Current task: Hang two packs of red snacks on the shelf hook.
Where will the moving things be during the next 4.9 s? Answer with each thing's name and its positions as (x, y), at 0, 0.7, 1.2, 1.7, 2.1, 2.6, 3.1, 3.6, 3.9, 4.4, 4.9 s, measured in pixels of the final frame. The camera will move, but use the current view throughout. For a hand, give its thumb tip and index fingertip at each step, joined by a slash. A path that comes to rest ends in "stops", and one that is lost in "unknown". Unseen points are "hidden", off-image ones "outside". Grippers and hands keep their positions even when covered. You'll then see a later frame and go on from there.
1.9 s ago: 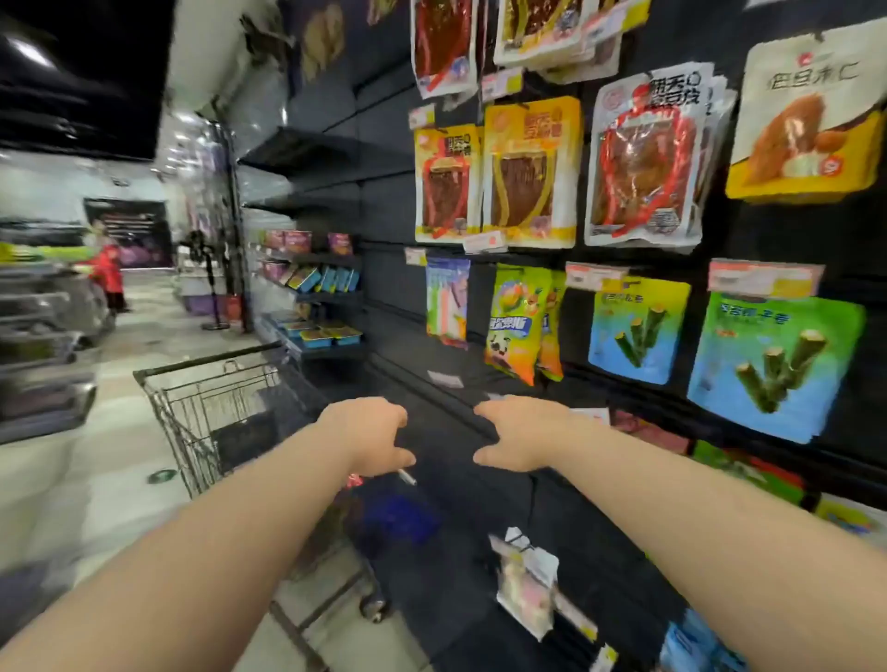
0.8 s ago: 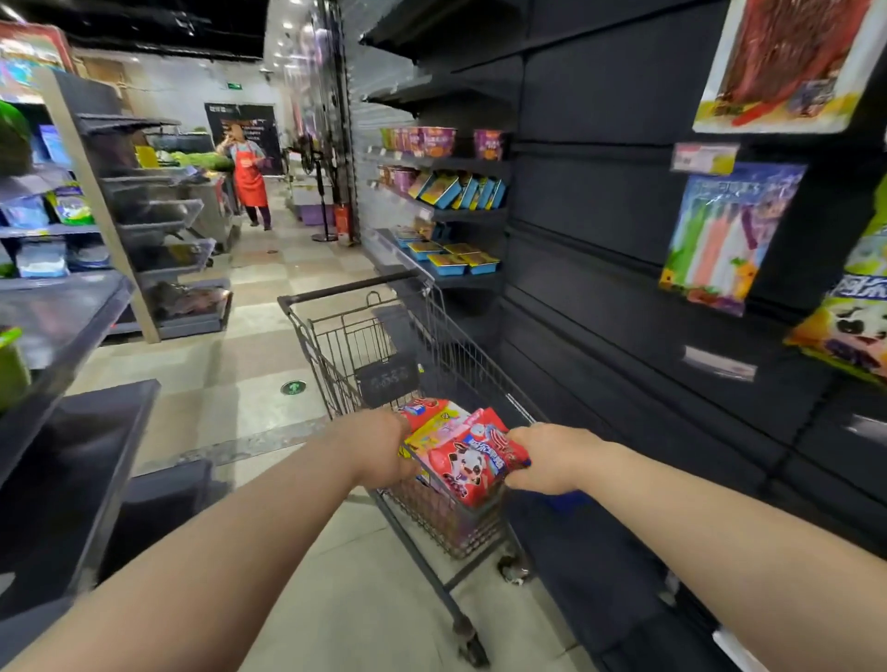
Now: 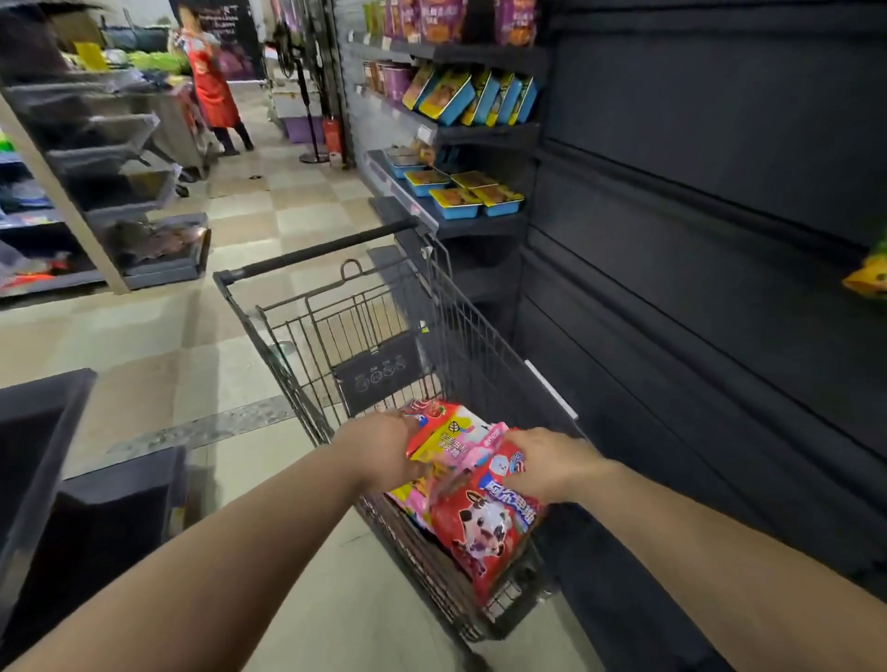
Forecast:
red candy bag with cartoon cow: (420, 420) (420, 420) (420, 420) (406, 427) (405, 429) (405, 424) (428, 399) (495, 401) (585, 494) (660, 629) (643, 525)
red candy bag with cartoon cow: (489, 513) (489, 513) (489, 513) (492, 498) (478, 474) (472, 461) (487, 423) (549, 442) (668, 619) outside outside
left hand: (430, 461)/(415, 424) (420, 421)/(423, 390) (412, 432)/(409, 409) (417, 429)/(402, 421) (406, 422)/(397, 431) (412, 422)/(403, 428) (434, 396)/(435, 394) (493, 398)/(501, 387) (576, 487)/(585, 465) (652, 629)/(654, 584) (631, 516)/(631, 487)
right hand: (499, 475)/(501, 442) (492, 480)/(520, 471) (497, 500)/(518, 505) (498, 491)/(512, 514) (489, 476)/(495, 496) (480, 468)/(486, 480) (504, 439)/(507, 451) (575, 470)/(597, 490) (722, 660)/outside outside outside

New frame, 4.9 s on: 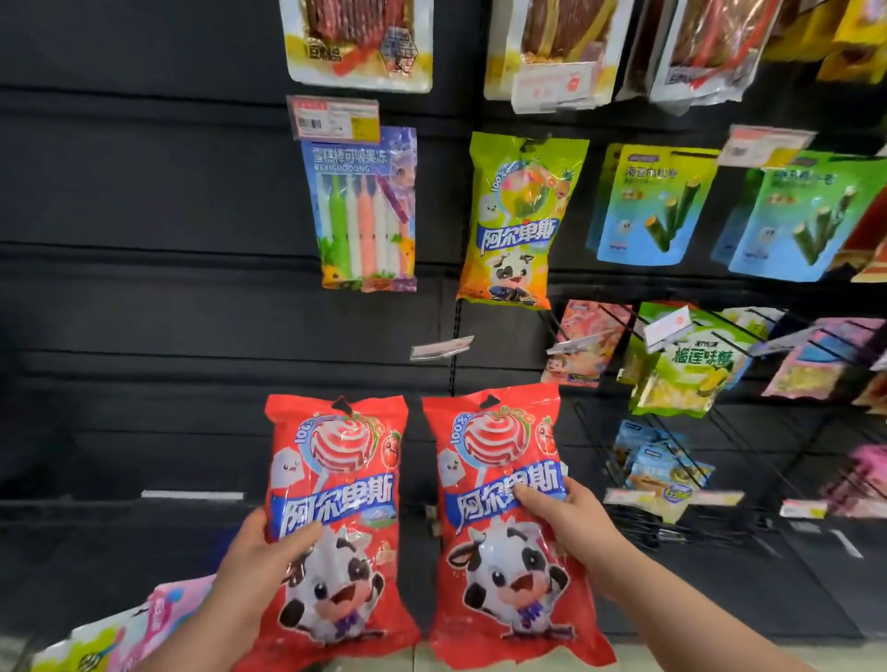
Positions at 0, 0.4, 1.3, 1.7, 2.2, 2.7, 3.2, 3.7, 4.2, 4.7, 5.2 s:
red candy bag with cartoon cow: (337, 525) (317, 474) (314, 447) (319, 450) (313, 448) (330, 440) (354, 455) (422, 460) (434, 439) (436, 423) (439, 403)
red candy bag with cartoon cow: (506, 518) (459, 475) (434, 444) (426, 426) (427, 414) (435, 394) (450, 332) stops
left hand: (324, 529)/(310, 510) (307, 474)/(299, 462) (305, 444)/(299, 434) (306, 447)/(299, 437) (303, 444)/(294, 435) (317, 442)/(308, 427) (340, 458)/(331, 442) (405, 469)/(396, 446) (419, 449)/(409, 431) (422, 431)/(411, 421) (426, 419)/(409, 404)
right hand: (508, 491)/(517, 485) (460, 454)/(480, 456) (443, 434)/(455, 438) (440, 418)/(447, 420) (439, 404)/(445, 410) (443, 390)/(450, 393) (423, 415)/(441, 398) (444, 442)/(446, 435) (453, 420)/(457, 413) (452, 401)/(457, 401) (452, 395)/(459, 392)

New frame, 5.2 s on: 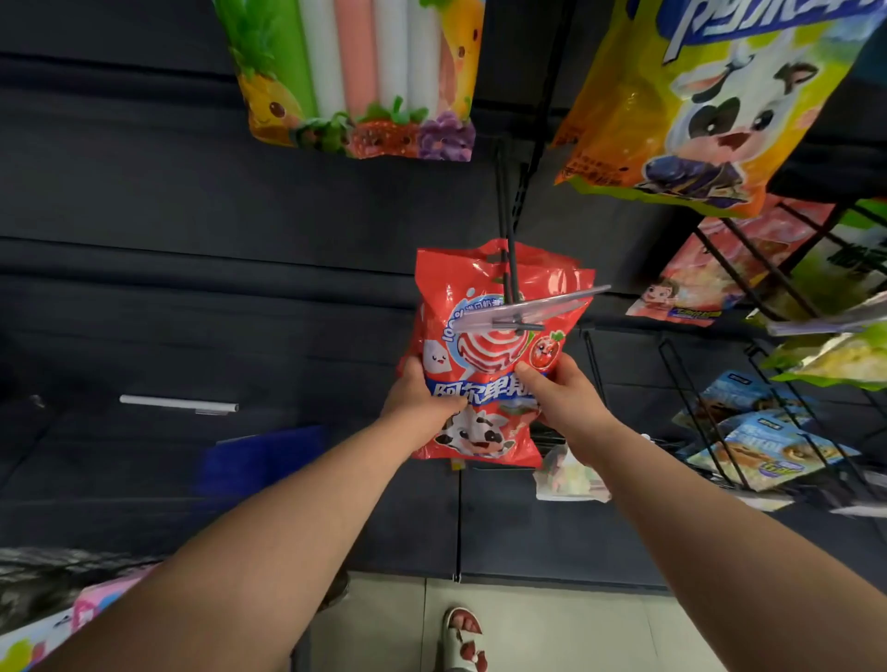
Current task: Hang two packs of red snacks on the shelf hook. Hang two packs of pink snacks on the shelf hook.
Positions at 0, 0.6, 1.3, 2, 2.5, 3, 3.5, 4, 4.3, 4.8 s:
red candy bag with cartoon cow: (488, 367) (481, 359) (425, 418) stops
pink fruit candy pouch: (111, 596) (111, 596) (111, 596) (111, 596) (111, 596) (111, 596) outside outside outside outside
pink fruit candy pouch: hidden hidden hidden hidden hidden hidden (200, 631) outside outside outside
left hand: (467, 398)/(437, 365) (443, 383)/(418, 364) (351, 591)/(327, 481) outside outside outside outside outside outside outside
right hand: (516, 363)/(523, 353) (513, 371)/(547, 355) (437, 567)/(453, 459) outside outside outside/(200, 659) outside/(186, 648) outside/(206, 640) outside/(229, 634) outside/(172, 660)

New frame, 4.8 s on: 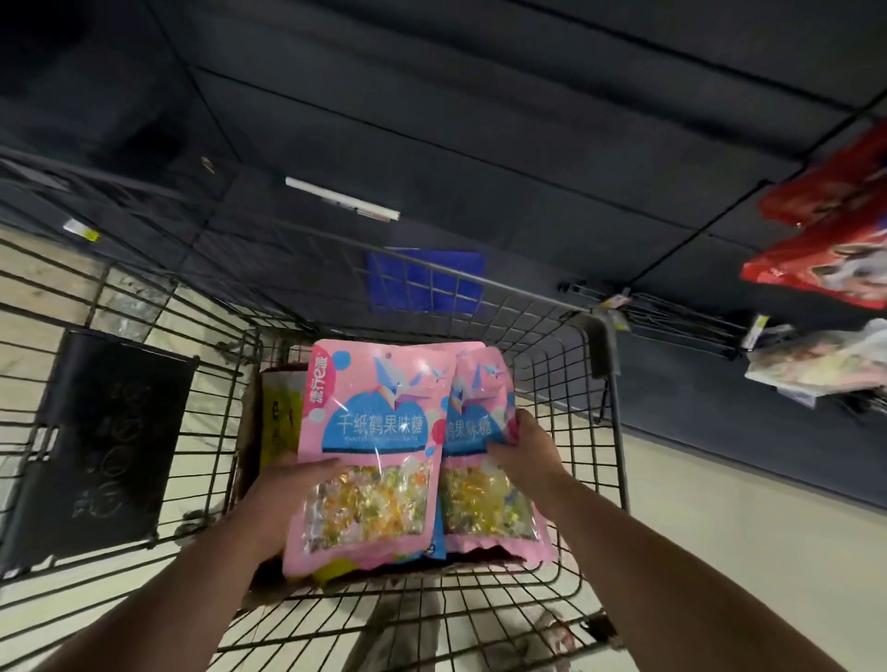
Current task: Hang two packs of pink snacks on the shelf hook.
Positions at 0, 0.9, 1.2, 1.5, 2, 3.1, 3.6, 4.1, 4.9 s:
pink fruit candy pouch: (374, 454) (786, 467) outside outside outside outside outside outside outside
pink fruit candy pouch: (485, 457) outside outside hidden hidden hidden outside outside outside
left hand: (356, 469)/(352, 456) (736, 432)/(740, 421) outside outside outside outside outside outside outside
right hand: (491, 443)/(497, 427) outside outside outside unknown

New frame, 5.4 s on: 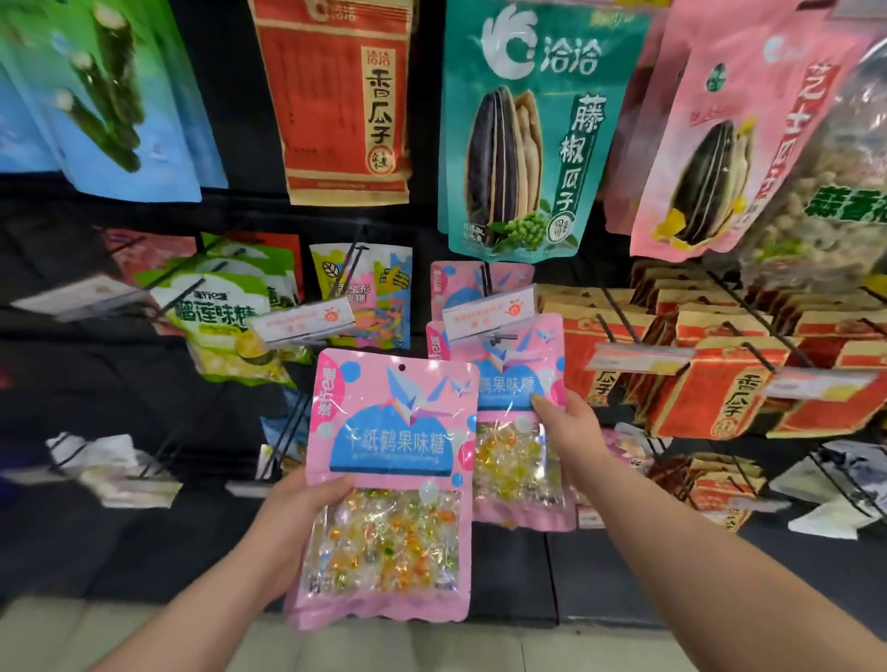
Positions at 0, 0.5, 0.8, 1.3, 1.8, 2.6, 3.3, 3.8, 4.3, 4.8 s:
pink fruit candy pouch: (391, 485) (408, 488) (444, 482) (489, 450) (494, 446) (490, 420) (496, 439) (494, 441) (492, 445) (496, 461)
pink fruit candy pouch: (510, 420) (496, 377) (437, 316) stops
left hand: (353, 483)/(359, 464) (380, 491)/(382, 470) (411, 485)/(412, 467) (450, 457)/(443, 442) (451, 458)/(445, 445) (453, 421)/(444, 408) (453, 450)/(442, 430) (453, 447)/(441, 428) (455, 448)/(441, 431) (456, 460)/(446, 445)
right hand: (533, 391)/(544, 385) (522, 377)/(531, 378) (521, 431)/(501, 447) (527, 436)/(525, 436) (530, 436)/(530, 438) (526, 407)/(524, 408) (532, 437)/(531, 432) (530, 430)/(529, 423) (527, 424)/(527, 424) (536, 441)/(532, 437)

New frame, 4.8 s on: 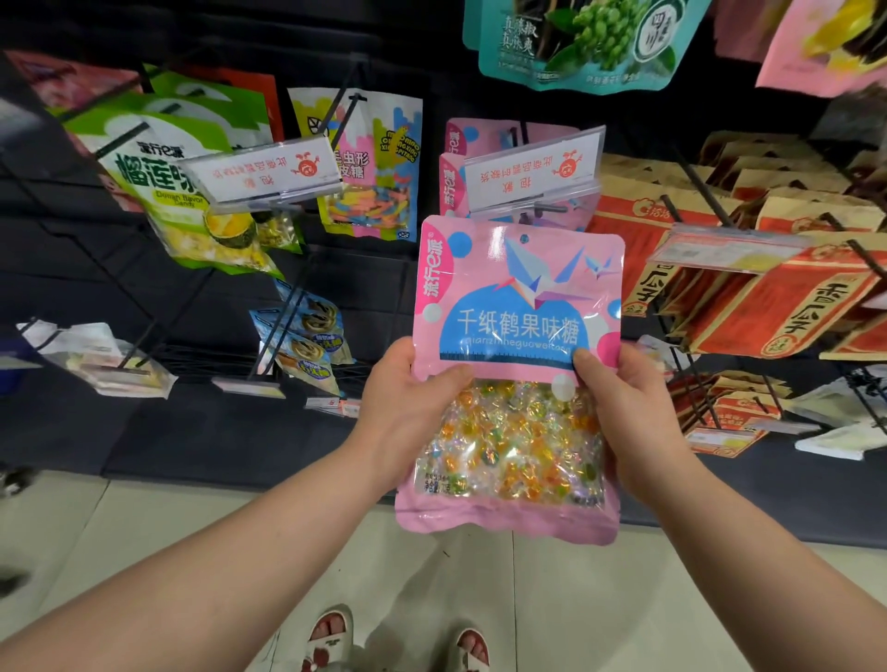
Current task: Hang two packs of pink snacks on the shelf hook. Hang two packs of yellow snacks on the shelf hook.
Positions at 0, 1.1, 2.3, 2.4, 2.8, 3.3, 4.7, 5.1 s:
pink fruit candy pouch: (516, 371) (517, 347) (503, 261) (501, 253) (508, 255) (508, 255) hidden hidden
left hand: (470, 369)/(459, 350) (475, 345)/(460, 333) (470, 274)/(440, 267) (462, 276)/(427, 267) (414, 351)/(387, 284) (43, 504)/outside outside outside
right hand: (571, 350)/(564, 346) (569, 321)/(566, 320) (543, 266)/(559, 274) (541, 273)/(557, 283) (471, 348)/(477, 298) (143, 452)/(145, 378) outside outside

